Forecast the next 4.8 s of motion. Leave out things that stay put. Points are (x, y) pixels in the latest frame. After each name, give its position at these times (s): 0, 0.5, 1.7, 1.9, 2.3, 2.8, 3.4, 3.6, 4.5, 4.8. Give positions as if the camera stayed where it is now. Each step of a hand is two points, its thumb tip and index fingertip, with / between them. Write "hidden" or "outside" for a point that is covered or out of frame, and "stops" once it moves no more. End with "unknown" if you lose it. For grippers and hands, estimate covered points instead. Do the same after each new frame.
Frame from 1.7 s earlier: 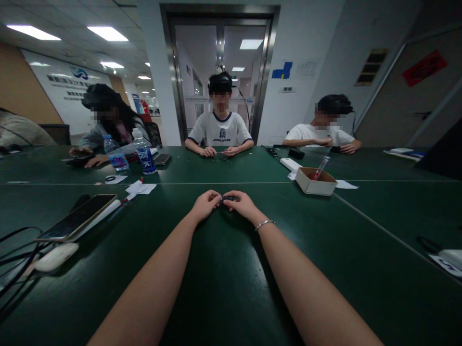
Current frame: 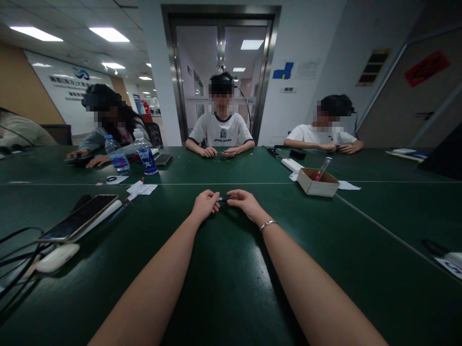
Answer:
left hand: (218, 193)/(217, 198) (219, 193)/(218, 199) (225, 198)/(219, 194) (226, 200)/(222, 195) (225, 196)/(221, 200) (218, 192)/(217, 204) (214, 194)/(219, 205) (214, 193)/(219, 204) (220, 192)/(220, 192) (221, 194)/(221, 192)
right hand: (228, 203)/(228, 194) (227, 203)/(227, 195) (228, 192)/(229, 196) (228, 191)/(230, 197) (227, 197)/(229, 195) (227, 199)/(227, 194) (228, 203)/(227, 193) (228, 203)/(227, 193) (229, 196)/(229, 193) (229, 197)/(228, 193)

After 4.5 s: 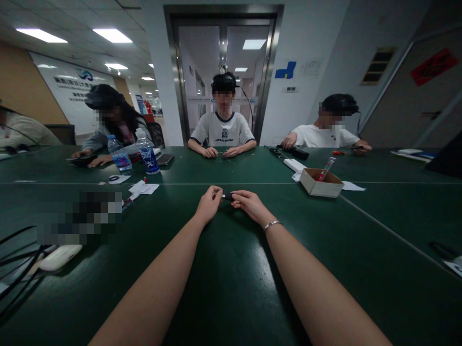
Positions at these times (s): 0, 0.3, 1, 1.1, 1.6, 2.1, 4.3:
left hand: (222, 192)/(222, 192) (222, 194)/(223, 192) (222, 194)/(224, 193) (222, 194)/(223, 193) (222, 197)/(223, 192) (222, 194)/(226, 194) (236, 186)/(244, 180)

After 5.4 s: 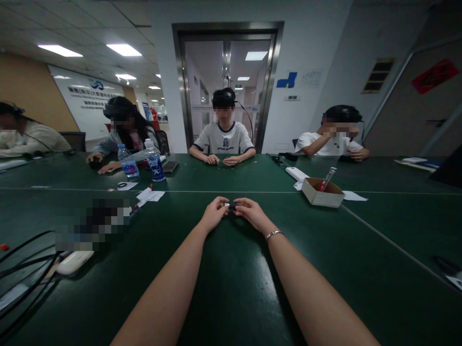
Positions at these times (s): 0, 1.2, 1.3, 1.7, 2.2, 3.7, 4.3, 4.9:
left hand: (227, 205)/(228, 202) (226, 201)/(228, 204) (224, 201)/(228, 203) (225, 200)/(229, 203) (226, 204)/(228, 200) (227, 204)/(229, 201) (226, 201)/(226, 206) (226, 199)/(223, 213)

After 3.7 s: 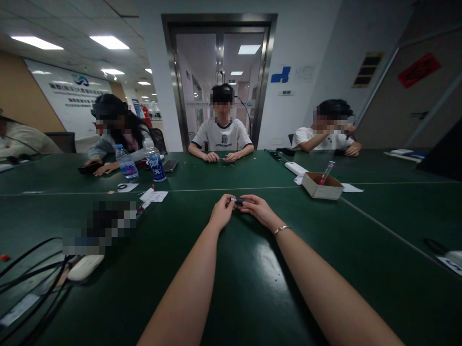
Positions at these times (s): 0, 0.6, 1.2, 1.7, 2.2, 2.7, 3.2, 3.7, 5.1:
left hand: (233, 203)/(235, 199) (233, 199)/(232, 204) (233, 197)/(230, 211) (234, 201)/(232, 195) (233, 199)/(232, 200) (233, 199)/(230, 207) (232, 198)/(230, 211) (233, 198)/(230, 212) (235, 202)/(234, 198)

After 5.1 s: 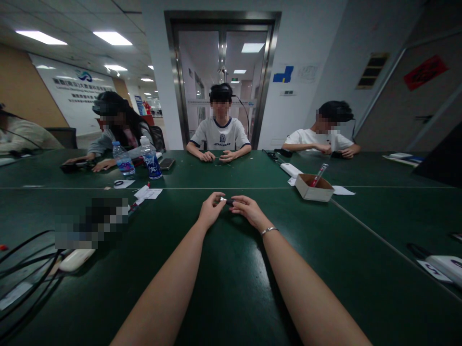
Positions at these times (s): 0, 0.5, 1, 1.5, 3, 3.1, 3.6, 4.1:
left hand: (225, 201)/(225, 197) (225, 198)/(225, 203) (225, 198)/(223, 204) (225, 198)/(223, 205) (223, 198)/(223, 210) (224, 199)/(224, 207) (226, 200)/(224, 200) (224, 197)/(222, 206)

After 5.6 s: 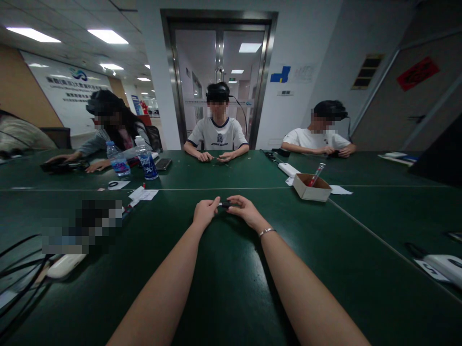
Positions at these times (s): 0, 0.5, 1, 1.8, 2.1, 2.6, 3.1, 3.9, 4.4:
left hand: (220, 197)/(217, 212) (220, 197)/(217, 210) (221, 200)/(221, 198) (220, 197)/(217, 206) (219, 197)/(216, 208) (218, 197)/(215, 212) (220, 198)/(218, 207) (222, 200)/(221, 203) (222, 201)/(222, 202)
right hand: (228, 211)/(228, 200) (228, 206)/(227, 200) (229, 201)/(229, 200) (228, 207)/(228, 199) (228, 210)/(228, 199) (227, 210)/(227, 199) (228, 208)/(229, 199) (229, 206)/(229, 198) (229, 205)/(229, 198)

